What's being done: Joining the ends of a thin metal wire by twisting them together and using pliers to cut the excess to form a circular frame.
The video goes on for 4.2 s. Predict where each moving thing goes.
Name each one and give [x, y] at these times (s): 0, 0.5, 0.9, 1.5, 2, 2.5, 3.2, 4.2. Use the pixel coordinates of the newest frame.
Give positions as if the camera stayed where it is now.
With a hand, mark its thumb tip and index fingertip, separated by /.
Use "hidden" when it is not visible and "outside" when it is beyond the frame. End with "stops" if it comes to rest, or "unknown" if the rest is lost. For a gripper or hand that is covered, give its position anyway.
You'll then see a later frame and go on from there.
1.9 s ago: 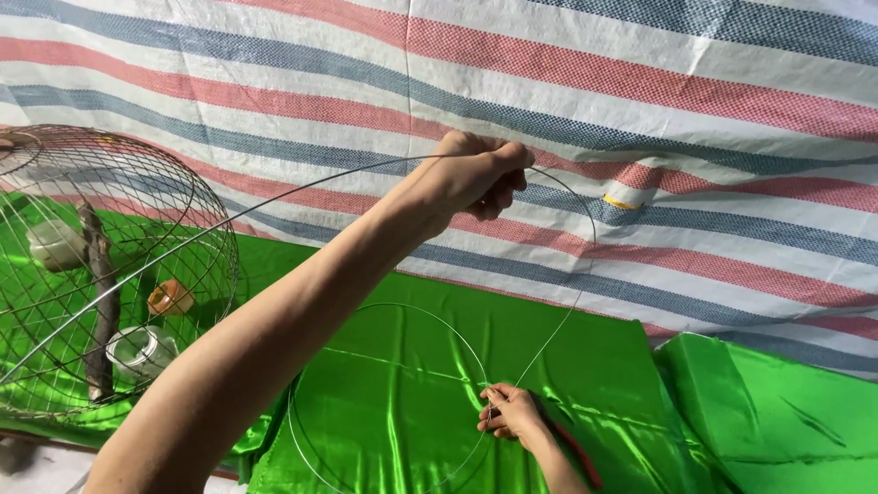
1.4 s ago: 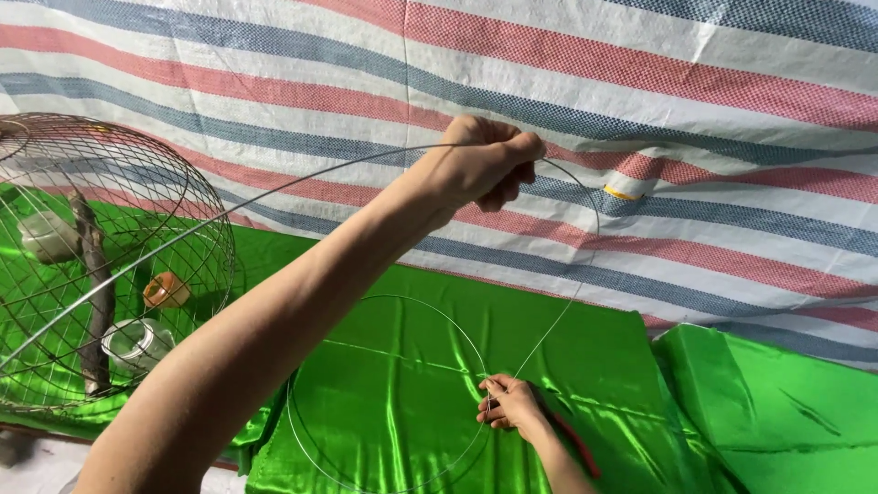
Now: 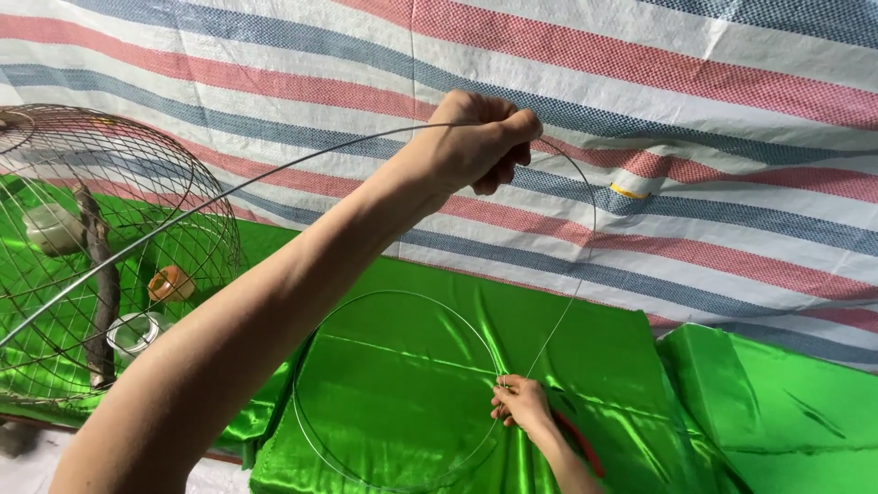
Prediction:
long thin wire strand: [444, 125] [461, 128] [470, 116] [475, 121] [477, 132] [480, 136] [480, 131] [463, 122]
left hand: [543, 121]/[522, 155] [558, 122]/[535, 159] [568, 108]/[543, 147] [574, 112]/[551, 153] [564, 122]/[547, 159] [568, 124]/[548, 161] [564, 123]/[547, 162] [550, 110]/[526, 152]
right hand: [495, 391]/[498, 381] [493, 388]/[489, 393] [497, 385]/[490, 384] [501, 382]/[495, 381] [499, 391]/[498, 383] [500, 380]/[501, 380] [504, 397]/[500, 380] [509, 378]/[496, 365]

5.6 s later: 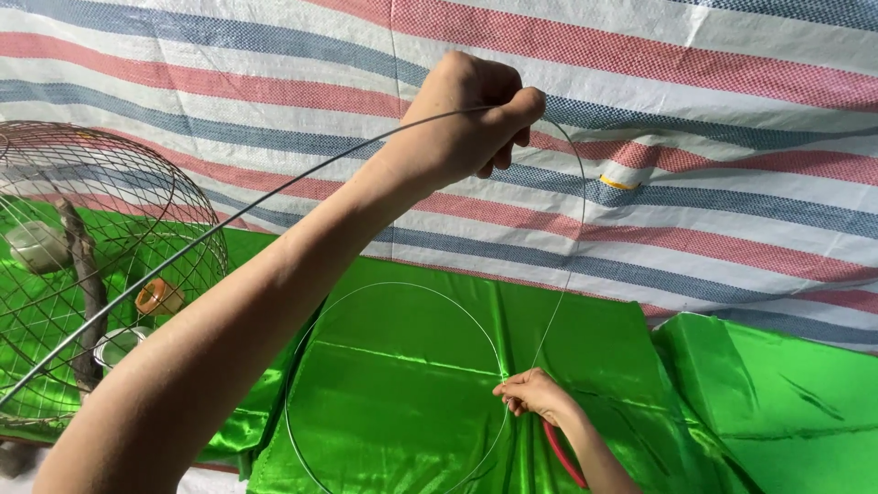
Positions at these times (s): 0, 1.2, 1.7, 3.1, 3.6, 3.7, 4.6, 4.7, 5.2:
long thin wire strand: [456, 111] [480, 80] [529, 11] [476, 95] [467, 90] [467, 93] [476, 81] [475, 73] [469, 72]
left hand: [536, 100]/[512, 146] [568, 75]/[562, 127] [661, 18]/[604, 83] [564, 90]/[547, 132] [550, 91]/[540, 127] [553, 89]/[541, 129] [568, 77]/[551, 120] [567, 70]/[550, 115] [552, 69]/[536, 112]

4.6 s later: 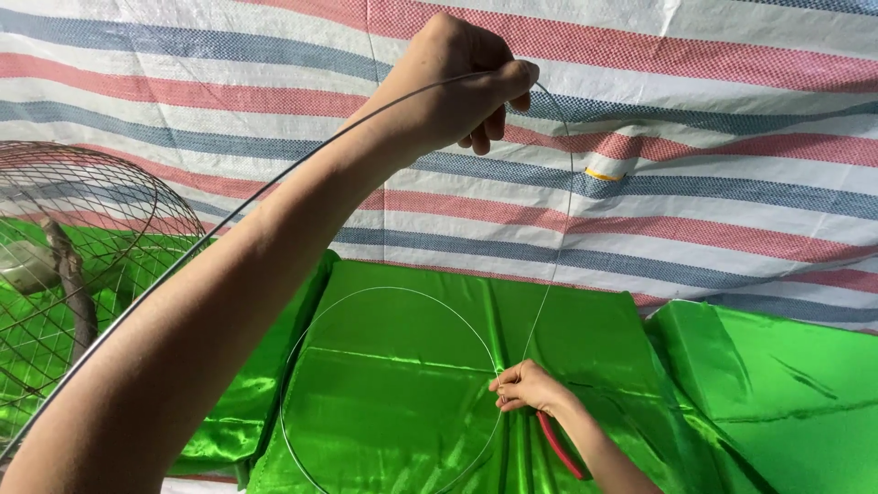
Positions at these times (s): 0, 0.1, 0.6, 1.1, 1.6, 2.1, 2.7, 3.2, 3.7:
long thin wire strand: [450, 80] [448, 72] [442, 71] [442, 75] [430, 79] [422, 90] [424, 89] [390, 66] [425, 61]
left hand: [530, 73]/[517, 116] [529, 66]/[515, 112] [514, 65]/[501, 109] [514, 66]/[500, 112] [499, 72]/[492, 113] [488, 86]/[484, 122] [493, 84]/[486, 122] [480, 48]/[480, 92] [499, 59]/[510, 86]

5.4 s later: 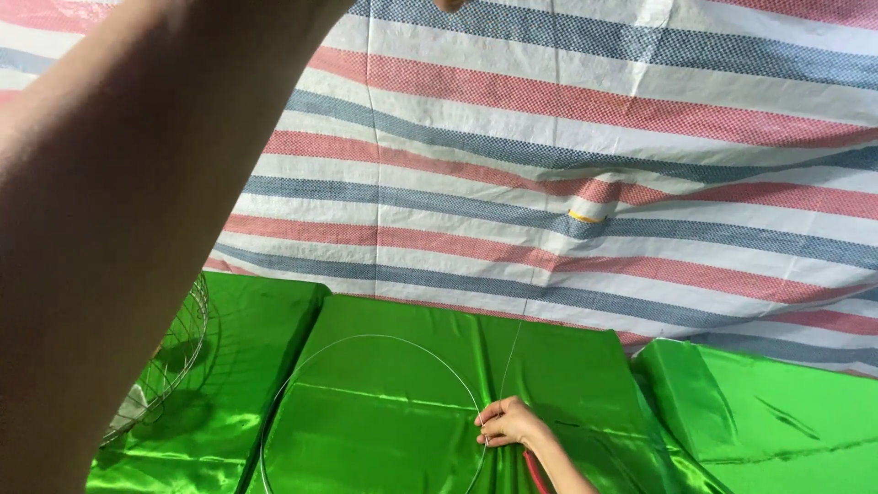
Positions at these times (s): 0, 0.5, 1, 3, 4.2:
long thin wire strand: [558, 96] [576, 72] [568, 71] [556, 49] [529, 71]

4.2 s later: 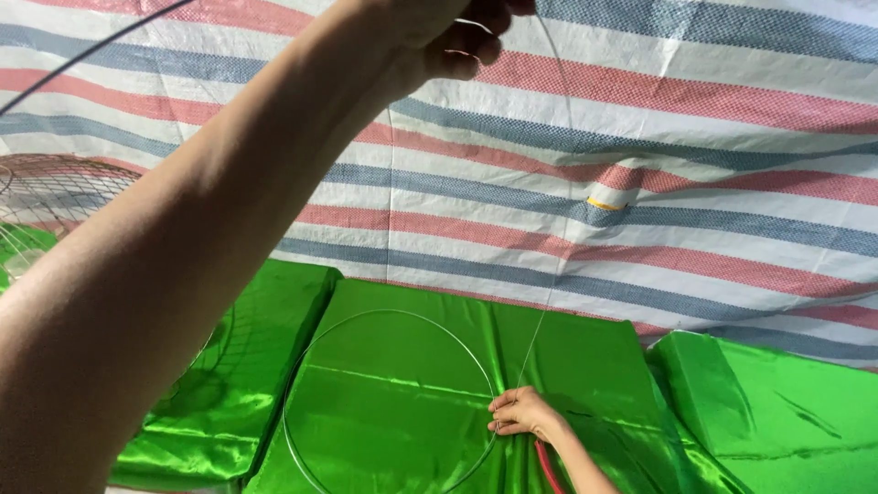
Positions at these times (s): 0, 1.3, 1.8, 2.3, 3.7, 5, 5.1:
long thin wire strand: [551, 44] [423, 338] [313, 394] [331, 425] [314, 403] [318, 418] [316, 413]
circular coil of thin wire: [390, 412] [379, 415] [378, 425] [380, 411] [384, 385] stops
right hand: [493, 420]/[490, 413] [501, 425]/[499, 420] [503, 435]/[501, 429] [484, 429]/[479, 425] [481, 397]/[475, 391] [473, 393]/[468, 386] [474, 391]/[467, 384]

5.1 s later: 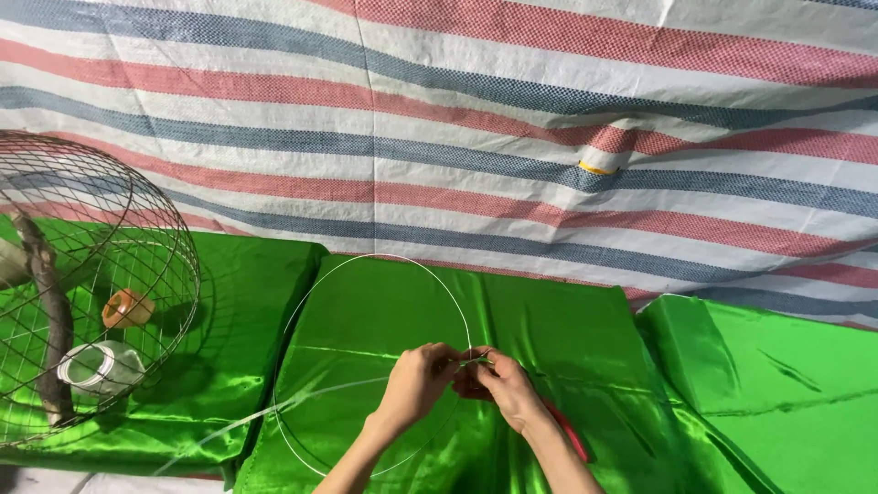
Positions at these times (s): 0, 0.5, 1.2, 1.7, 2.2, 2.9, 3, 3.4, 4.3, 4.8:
long thin wire strand: [309, 395] [307, 383] [310, 408] [316, 419] [317, 424] [319, 419] [318, 419] [305, 405] [304, 402] [295, 399]
circular coil of thin wire: [373, 368] [375, 365] [380, 366] [376, 388] [376, 387] [369, 400] [382, 393] [383, 391] [390, 398] [391, 403]
red-handled pliers: [560, 420] [560, 420] [560, 420] [560, 420] [560, 420] [560, 420] [560, 420] [560, 420] [560, 420] [535, 399]
right hand: [469, 365]/[462, 359] [478, 367]/[471, 354] [481, 369]/[474, 359] [482, 369]/[471, 356] [484, 366]/[470, 367] [483, 366]/[473, 368] [488, 360]/[477, 362] [498, 345]/[491, 340] [510, 352]/[512, 334] [543, 438]/[561, 406]

